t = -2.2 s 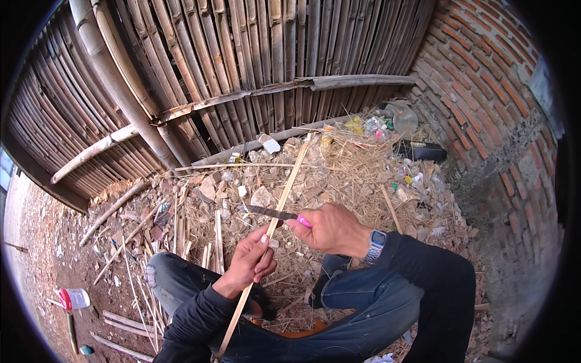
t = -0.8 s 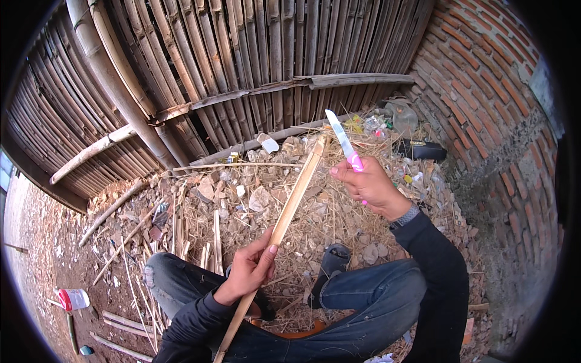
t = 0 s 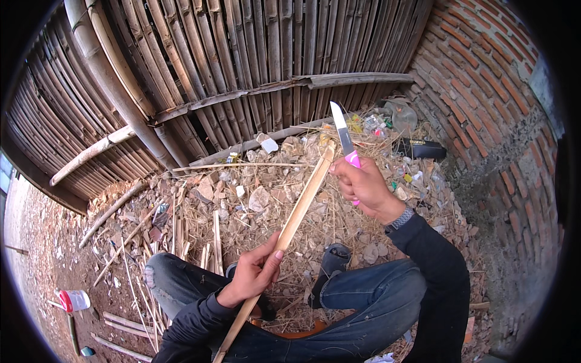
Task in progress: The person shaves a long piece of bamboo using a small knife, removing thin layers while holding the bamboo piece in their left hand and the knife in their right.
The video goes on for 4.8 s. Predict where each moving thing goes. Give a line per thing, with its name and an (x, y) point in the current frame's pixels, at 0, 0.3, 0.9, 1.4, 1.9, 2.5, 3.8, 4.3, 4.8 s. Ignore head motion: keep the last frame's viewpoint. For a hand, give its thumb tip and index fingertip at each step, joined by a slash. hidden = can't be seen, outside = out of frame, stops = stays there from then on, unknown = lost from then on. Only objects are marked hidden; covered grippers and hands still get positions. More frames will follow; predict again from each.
long bamboo strip: (281, 248) (279, 244) (312, 235) (312, 211) (284, 209) (326, 211) (306, 165) (296, 174) (297, 166)
small knife with pink handle: (349, 151) (345, 151) (403, 127) (398, 119) (326, 172) (383, 128) (279, 226) (287, 213) (287, 206)
left hand: (280, 255)/(281, 231) (276, 252)/(280, 229) (284, 265)/(297, 253) (274, 256)/(291, 242) (261, 244)/(273, 225) (284, 270)/(298, 256) (261, 243)/(273, 225) (262, 239)/(277, 221) (256, 235)/(277, 217)
right hand: (334, 168)/(338, 175) (330, 166)/(340, 175) (388, 126)/(394, 140) (402, 123)/(398, 143) (330, 173)/(339, 188) (360, 135)/(359, 147) (282, 225)/(298, 231) (292, 212)/(307, 223) (287, 207)/(293, 223)

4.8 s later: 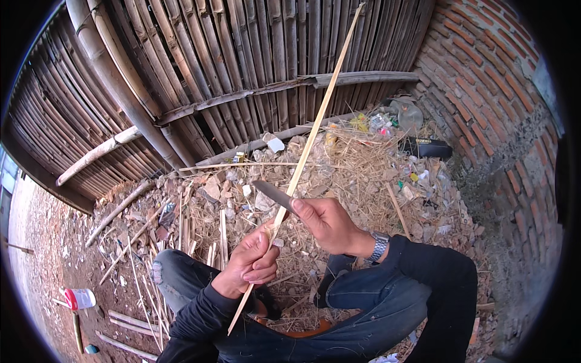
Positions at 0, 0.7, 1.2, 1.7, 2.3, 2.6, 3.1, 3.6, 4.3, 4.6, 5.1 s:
long bamboo strip: (301, 165) (304, 167) (299, 158) (289, 154) (273, 160) (272, 163) (314, 166) (263, 166) (309, 171) (302, 167) (300, 162)
small knife with pink handle: (292, 204) (299, 212) (294, 200) (329, 167) (294, 220) (293, 230) (299, 214) (301, 215) (375, 141) (357, 152) (351, 160)
left hand: (261, 234)/(282, 216) (279, 238)/(279, 213) (267, 240)/(269, 213) (262, 236)/(261, 216) (255, 232)/(256, 213) (253, 232)/(256, 213) (278, 246)/(277, 224) (249, 226)/(248, 208) (263, 246)/(269, 224) (261, 242)/(266, 222) (262, 237)/(268, 216)
right hand: (292, 205)/(298, 222) (291, 229)/(296, 228) (300, 201)/(312, 206) (334, 167)/(345, 182) (298, 221)/(316, 233) (294, 229)/(313, 245) (286, 229)/(294, 236) (297, 224)/(312, 226) (378, 136)/(383, 156) (360, 151)/(369, 171) (354, 157)/(363, 180)

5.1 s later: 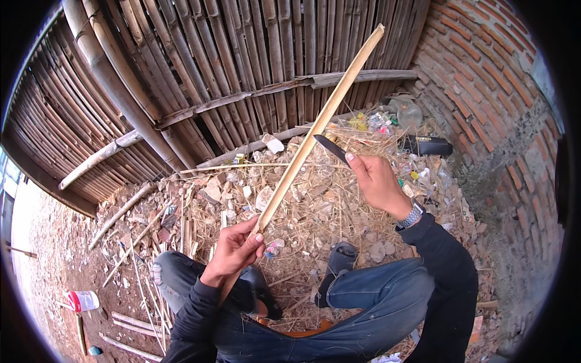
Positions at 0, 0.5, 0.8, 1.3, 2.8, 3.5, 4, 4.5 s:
long bamboo strip: (297, 162) (291, 150) (324, 167) (328, 175) (277, 227) (263, 214) (258, 217) (254, 219)
small knife with pink handle: (347, 159) (331, 168) (340, 167) (387, 136) (353, 160) (324, 180) (306, 204) (296, 224)
left hand: (260, 236)/(266, 215) (255, 235)/(259, 212) (273, 250)/(277, 224) (242, 279)/(249, 257) (268, 250)/(273, 228) (255, 238)/(258, 214) (249, 234)/(256, 214) (245, 230)/(255, 211)
right hand: (349, 156)/(359, 178) (329, 172)/(339, 194) (315, 184)/(331, 187) (363, 141)/(362, 152) (355, 156)/(366, 178) (323, 181)/(338, 200) (310, 197)/(327, 215) (302, 210)/(319, 223)

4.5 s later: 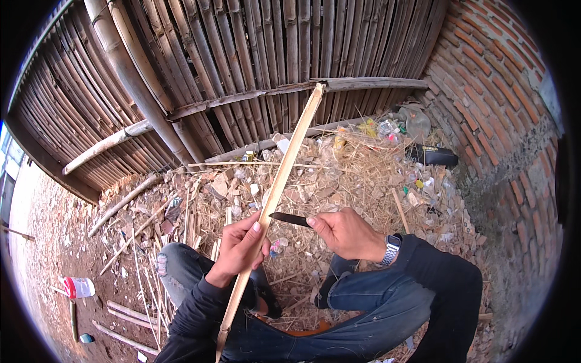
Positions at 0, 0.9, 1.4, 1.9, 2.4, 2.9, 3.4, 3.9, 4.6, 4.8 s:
long bamboo strip: (267, 215) (295, 218) (301, 223) (295, 216) (294, 218) (296, 219) (289, 217) (287, 216) (287, 228) (291, 216)
small knife with pink handle: (309, 222) (363, 156) (357, 148) (302, 217) (350, 142) (358, 144) (358, 134) (301, 210) (310, 191) (314, 180)
left hand: (257, 226)/(268, 208) (273, 241)/(289, 221) (281, 242)/(297, 224) (274, 237)/(291, 221) (273, 243)/(293, 227) (272, 245)/(293, 228) (272, 242)/(282, 220) (269, 238)/(280, 218) (278, 236)/(289, 219) (274, 234)/(288, 217)
right hand: (315, 209)/(330, 223) (367, 158)/(369, 177) (356, 155)/(362, 176) (312, 206)/(321, 223) (353, 144)/(356, 163) (347, 159)/(355, 180) (357, 144)/(363, 164) (310, 203)/(323, 218) (316, 187)/(324, 204) (311, 186)/(321, 207)

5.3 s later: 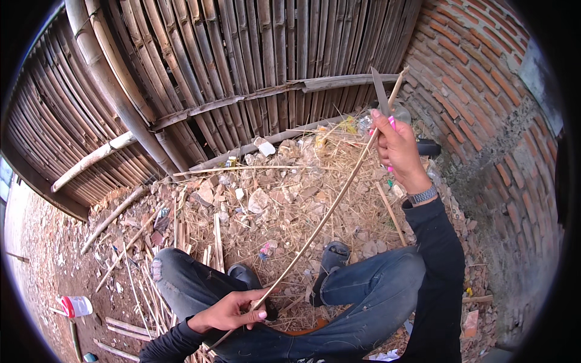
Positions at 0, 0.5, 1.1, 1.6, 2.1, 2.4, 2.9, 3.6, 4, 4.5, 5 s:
long bamboo strip: (326, 218) (313, 256) (295, 273) (298, 270) (302, 266) (309, 256) (304, 261) (308, 250) (304, 272) (299, 271) (300, 268)
small knife with pink handle: (386, 113) (411, 195) (369, 236) (397, 205) (375, 218) (337, 241) (301, 291) (298, 315) (465, 195) (367, 246) (378, 238)
left hand: (265, 313)/(272, 284) (210, 330)/(205, 322) (220, 322)/(215, 317) (236, 317)/(231, 310) (254, 313)/(247, 307) (269, 301)/(259, 303) (276, 298)/(266, 301) (273, 295)/(271, 284) (254, 314)/(246, 299) (246, 315)/(240, 304) (243, 313)/(237, 304)
right hand: (373, 115)/(376, 137) (414, 199)/(400, 216) (365, 245)/(365, 256) (390, 212)/(385, 227) (368, 228)/(367, 249) (329, 255)/(335, 267) (311, 286)/(323, 297) (292, 320)/(303, 317) (456, 193)/(449, 201) (377, 243)/(376, 252) (381, 238)/(377, 250)

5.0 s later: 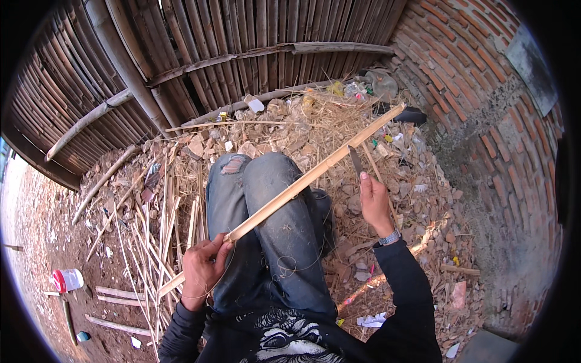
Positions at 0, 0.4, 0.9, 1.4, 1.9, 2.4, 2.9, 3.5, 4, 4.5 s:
long bamboo strip: (286, 196) (289, 193) (290, 190) (294, 185) (299, 167) (298, 145) (284, 135) (303, 135) (303, 138) (308, 161)
small knife with pink handle: (361, 173) (361, 168) (372, 146) (313, 184) (310, 178) (308, 191) (306, 207) (272, 243) (448, 156) (326, 160)
left hand: (228, 244)/(223, 235) (226, 243)/(220, 238) (231, 243)/(226, 239) (245, 235)/(239, 230) (257, 219)/(254, 216) (251, 219)/(253, 239) (240, 217)/(238, 206) (256, 209)/(257, 199) (244, 221)/(260, 223) (251, 233)/(262, 234)
right hand: (364, 172)/(361, 188) (364, 169)/(360, 187) (362, 155)/(359, 172) (328, 180)/(330, 193) (307, 187)/(315, 200) (295, 192)/(304, 201) (292, 221)/(296, 224) (263, 253)/(262, 236) (432, 146)/(437, 146) (301, 166)/(309, 168)

